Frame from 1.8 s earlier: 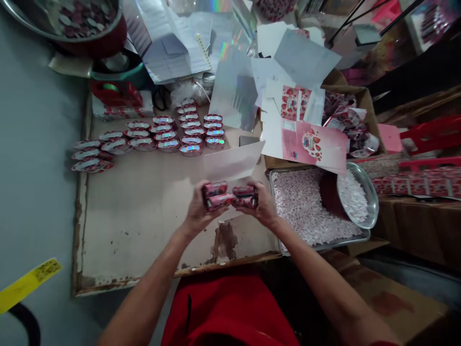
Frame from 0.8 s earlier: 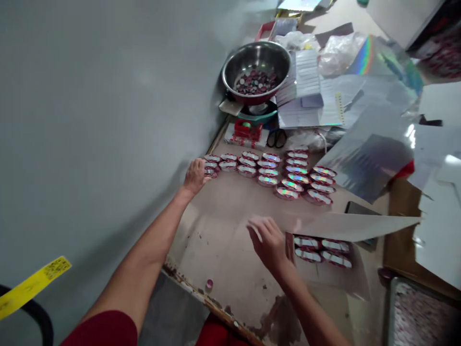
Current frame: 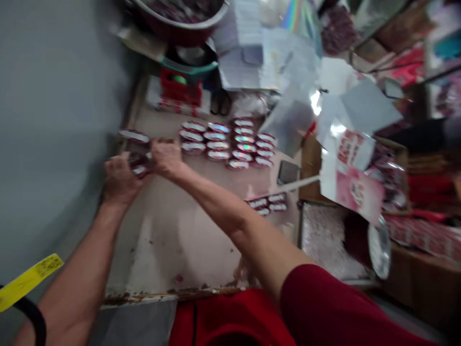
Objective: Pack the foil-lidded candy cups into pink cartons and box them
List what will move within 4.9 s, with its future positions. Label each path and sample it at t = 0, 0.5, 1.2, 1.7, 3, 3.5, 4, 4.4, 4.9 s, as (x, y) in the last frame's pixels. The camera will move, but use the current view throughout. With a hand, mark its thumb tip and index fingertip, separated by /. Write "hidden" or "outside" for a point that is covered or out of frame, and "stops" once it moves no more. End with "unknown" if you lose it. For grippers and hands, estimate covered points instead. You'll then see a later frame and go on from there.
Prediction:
pink strawberry carton: (269, 204) (269, 204) (267, 205) (267, 214) (267, 225) (267, 222) (266, 220) stops
bunch of foil-lidded candy cups: (137, 163) (263, 248) (262, 221) (258, 227) (258, 227) (258, 227) hidden hidden hidden
bunch of foil-lidded candy cups: (152, 157) (290, 237) (281, 221) (282, 228) hidden hidden hidden hidden hidden
left hand: (158, 172)/(135, 156) (265, 253)/(246, 229) (271, 229)/(272, 215) (261, 215)/(251, 199) (261, 233)/(266, 216) (255, 254)/(260, 249) (284, 249)/(280, 237) (282, 248)/(280, 238) (254, 245)/(249, 236)
right hand: (153, 155)/(160, 149) (283, 244)/(283, 227) (282, 228)/(283, 211) (296, 222)/(290, 204) (278, 244)/(277, 222) unknown

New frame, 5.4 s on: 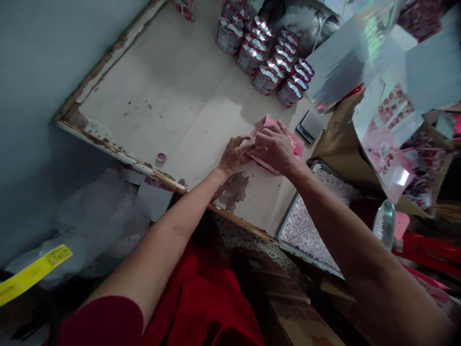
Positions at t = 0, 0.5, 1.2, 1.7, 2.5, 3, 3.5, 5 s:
pink strawberry carton: (277, 144) (274, 140) (280, 146) (272, 142) (271, 142) (279, 143) (289, 140) outside
left hand: (255, 160)/(255, 146) (254, 156)/(255, 144) (254, 161)/(256, 148) (254, 161)/(258, 153) (259, 163)/(259, 154) (259, 164)/(255, 151) (265, 152)/(260, 140) (406, 329)/(381, 296)
right hand: (247, 150)/(250, 147) (246, 153)/(242, 153) (251, 152)/(243, 148) (259, 158)/(257, 164) (271, 165)/(266, 147) (271, 166)/(279, 149) (279, 162)/(286, 150) outside

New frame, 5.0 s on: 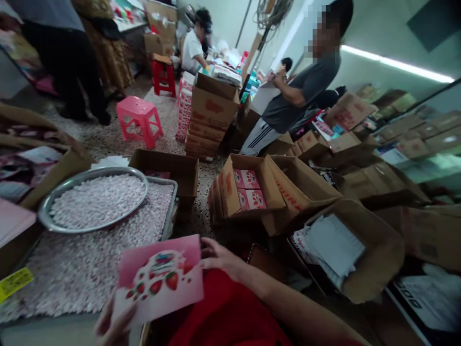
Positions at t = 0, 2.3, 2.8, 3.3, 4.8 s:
pink strawberry carton: (160, 279) (177, 174) (178, 175) hidden hidden
pink strawberry carton: (13, 223) (13, 223) (13, 223) (13, 223) outside
left hand: (144, 272)/(137, 263) (180, 181)/(177, 185) unknown
right hand: (197, 270)/(196, 243) (195, 186)/(198, 185) unknown

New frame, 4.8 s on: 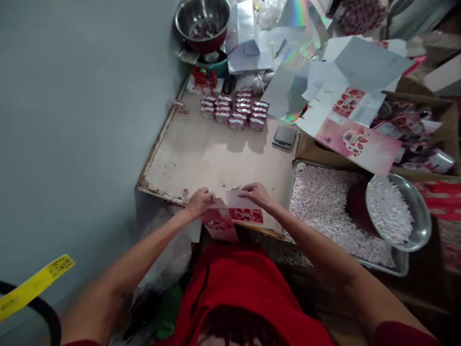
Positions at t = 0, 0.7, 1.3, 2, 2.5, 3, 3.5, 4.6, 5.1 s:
pink strawberry carton: (229, 215) (216, 210) (221, 201) (215, 208) (215, 197) (215, 192) (220, 215) (259, 154) (259, 154)
left hand: (215, 202)/(213, 201) (235, 205)/(239, 206) (229, 204)/(228, 205) (200, 196)/(191, 186) (206, 188)/(209, 181) (200, 181)/(197, 178) (196, 196)/(197, 196) (225, 130)/(226, 126) (209, 117)/(208, 106)
right hand: (241, 194)/(241, 195) (218, 173)/(221, 178) (212, 178)/(213, 180) (234, 201)/(232, 191) (229, 178)/(223, 171) (220, 180)/(224, 169) (221, 217)/(221, 204) (248, 187)/(246, 175) (221, 114)/(222, 106)

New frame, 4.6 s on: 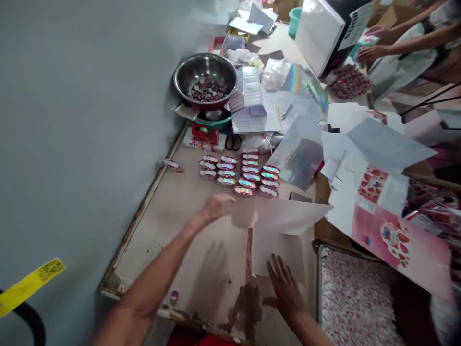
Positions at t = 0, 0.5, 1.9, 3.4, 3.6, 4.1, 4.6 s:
bunch of foil-lidded candy cups: (207, 170) (211, 170) (274, 242) (261, 225) stops
bunch of foil-lidded candy cups: (226, 178) (226, 177) (292, 249) (279, 220) stops
bunch of foil-lidded candy cups: (210, 159) (210, 159) (210, 159) (210, 161) (213, 162) (195, 187) (271, 243)
bunch of foil-lidded candy cups: (228, 162) (228, 162) (228, 162) (223, 161) (223, 165) (198, 223) (290, 242)
left hand: (234, 211)/(235, 204) (210, 179)/(209, 167) (276, 252)/(279, 235) (201, 168)/(205, 163) (207, 170)/(214, 155) (201, 196)/(192, 184) (278, 256)/(272, 231)
right hand: (266, 291)/(262, 269) (227, 181)/(228, 169) (288, 257)/(290, 239) (227, 164)/(229, 155) (228, 162)/(228, 160) (197, 229)/(207, 216) (287, 254)/(283, 233)

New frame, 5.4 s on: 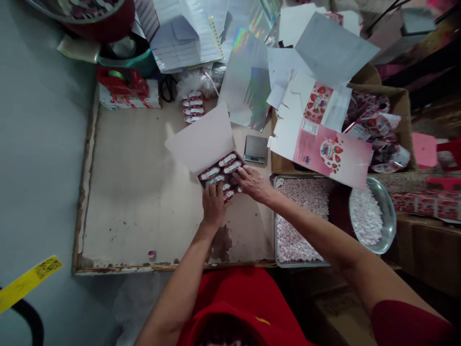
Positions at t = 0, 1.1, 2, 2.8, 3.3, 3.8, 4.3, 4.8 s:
pink strawberry carton: (220, 175) (243, 217) (237, 218) (231, 225) (217, 239) (222, 232) (218, 240) (212, 237)
bunch of foil-lidded candy cups: (220, 191) (223, 219) (223, 219) hidden hidden hidden hidden hidden
bunch of foil-lidded candy cups: (236, 181) (242, 219) (242, 219) hidden hidden hidden hidden hidden
left hand: (230, 198)/(223, 183) (212, 205)/(211, 192) (218, 201)/(214, 180) (224, 218)/(231, 199) (242, 242)/(242, 232) (245, 239)/(245, 230) (222, 222)/(217, 209) (222, 216)/(221, 209)
right hand: (242, 185)/(233, 173) (263, 219)/(265, 204) (253, 209)/(264, 193) (229, 228)/(234, 205) (230, 227)/(230, 202) (232, 226)/(232, 203) (213, 232)/(209, 217) (214, 221)/(217, 222)

